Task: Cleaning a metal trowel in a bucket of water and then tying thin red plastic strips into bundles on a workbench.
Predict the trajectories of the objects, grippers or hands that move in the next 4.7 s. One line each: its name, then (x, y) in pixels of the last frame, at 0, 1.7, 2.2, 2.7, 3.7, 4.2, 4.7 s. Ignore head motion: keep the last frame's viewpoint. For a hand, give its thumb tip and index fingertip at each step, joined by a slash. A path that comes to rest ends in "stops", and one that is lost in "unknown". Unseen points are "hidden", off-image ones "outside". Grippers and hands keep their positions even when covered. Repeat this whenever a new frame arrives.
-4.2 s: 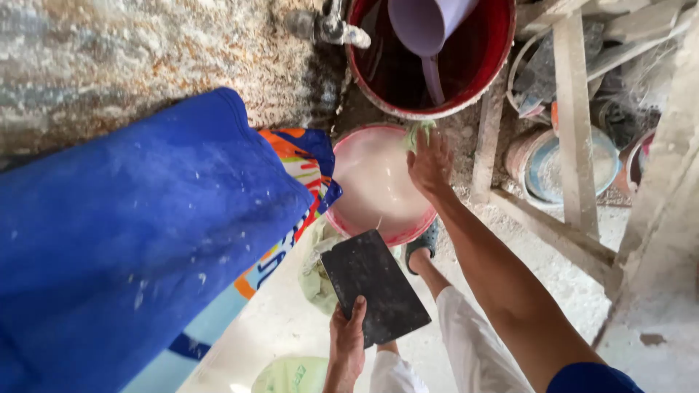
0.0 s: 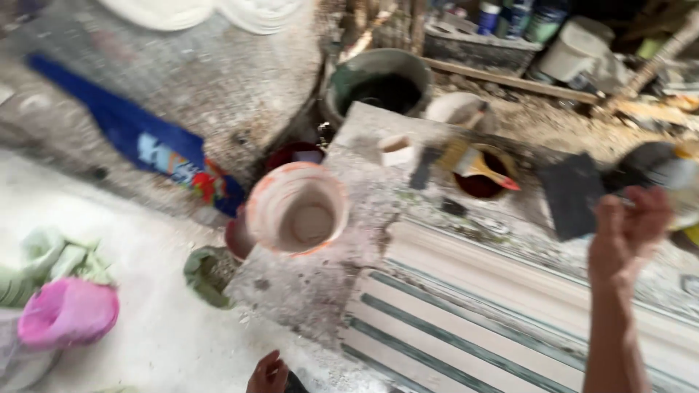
blue printed cloth: (147, 140) (176, 161) (160, 153) (143, 144) (139, 142) (144, 141) (131, 142)
right hand: (607, 204)/(641, 195) (133, 155)/(150, 165) unknown

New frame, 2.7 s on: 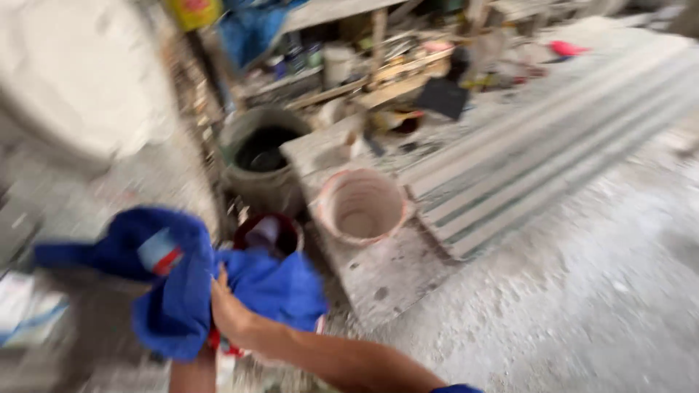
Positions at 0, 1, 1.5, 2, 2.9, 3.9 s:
blue printed cloth: (191, 278) (169, 294) (184, 280) (179, 286) (131, 330) (148, 368)
right hand: (213, 276)/(192, 269) (223, 315)/(203, 278) (197, 319)/(204, 266) (228, 249)/(184, 263) (191, 366)/(197, 308) (204, 293)/(212, 290)

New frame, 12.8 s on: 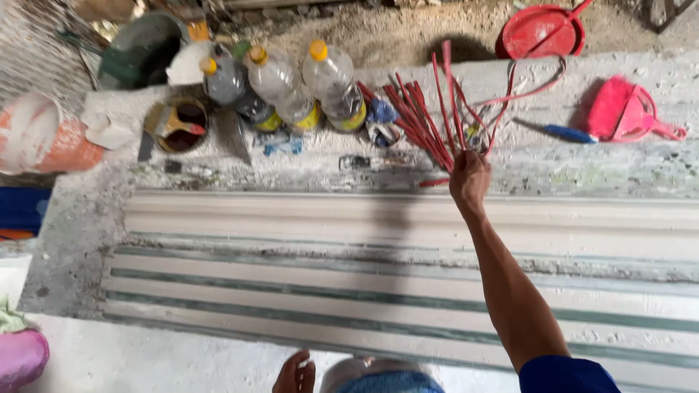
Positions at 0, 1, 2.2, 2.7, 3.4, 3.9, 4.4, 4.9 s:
red plastic strip: (453, 109) (325, 360) (312, 327) (314, 335) (318, 336) (319, 343) outside (335, 324)
red plastic strip: (441, 104) (336, 299) stops
thin red plastic strand: hidden hidden hidden hidden hidden hidden (310, 332) (245, 322)
right hand: (459, 153)/(458, 165) (334, 363)/(340, 358) (326, 324)/(332, 319) (326, 327)/(333, 320) (321, 335)/(323, 332) (321, 335)/(315, 332) outside (339, 329)/(338, 323)

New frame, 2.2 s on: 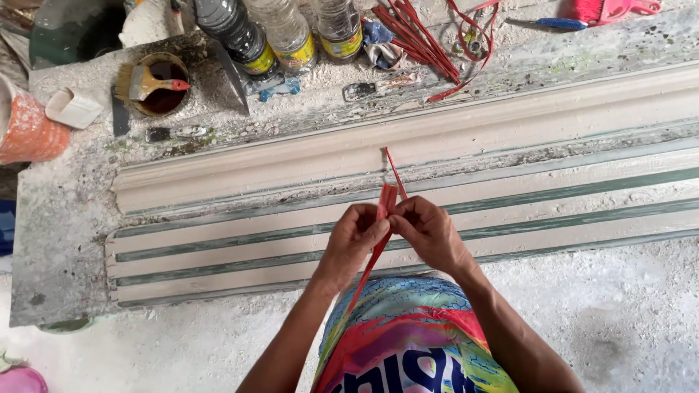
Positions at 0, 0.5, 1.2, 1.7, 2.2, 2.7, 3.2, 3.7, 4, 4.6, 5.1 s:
red plastic strip: hidden (360, 264) (395, 219) (388, 215) (594, 267) (386, 211) (379, 223) (391, 220) (386, 225) (518, 247) (395, 209)
left hand: (383, 219)/(381, 220) (383, 215)/(381, 218) (388, 230)/(383, 226) (383, 229)/(377, 229) (328, 230)/(319, 234) (369, 218)/(365, 213) (393, 237)/(385, 232) (395, 240)/(379, 239) (376, 228)/(373, 234) (336, 220)/(327, 221) (402, 233)/(397, 224)
right hand: (394, 219)/(396, 216) (399, 216)/(402, 212) (394, 228)/(392, 228) (393, 228)/(385, 229) (663, 188)/(643, 213) (413, 215)/(408, 212) (398, 236)/(396, 232) (395, 238)/(396, 237) (402, 234)/(396, 236) (549, 237)/(539, 228) (411, 232)/(408, 224)

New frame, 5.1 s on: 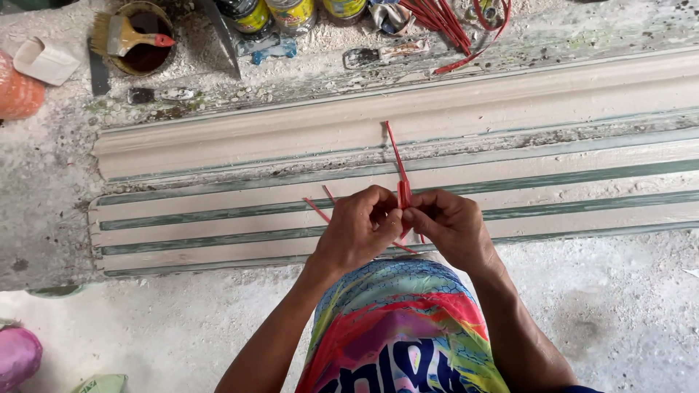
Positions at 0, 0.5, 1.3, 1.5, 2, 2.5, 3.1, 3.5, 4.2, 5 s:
red plastic strip: (404, 204) (419, 200) (441, 232) (491, 274) (367, 218) (355, 197) stops
red plastic strip: (399, 162) (399, 162) (399, 162) (399, 162) (399, 162) (380, 153) (412, 226) (428, 238) (426, 257) (430, 249)
thin red plastic strand: hidden hidden (370, 225) (345, 226) (321, 208) stops
left hand: (400, 216)/(395, 205) (400, 222)/(392, 214) (352, 206)/(348, 213) (329, 201)/(320, 206) (305, 194)/(286, 186) (330, 218)/(321, 211) (393, 198)/(392, 197) (403, 210)/(399, 206) (402, 225)/(396, 226) (401, 208)/(394, 212)
right hand: (409, 215)/(406, 205) (403, 220)/(403, 218) (454, 223)/(448, 228) (540, 246)/(532, 257) (356, 186)/(359, 188) (398, 151)/(401, 153) (393, 212)/(394, 206) (416, 211)/(406, 199) (413, 221)/(410, 207) (415, 205)/(414, 204)

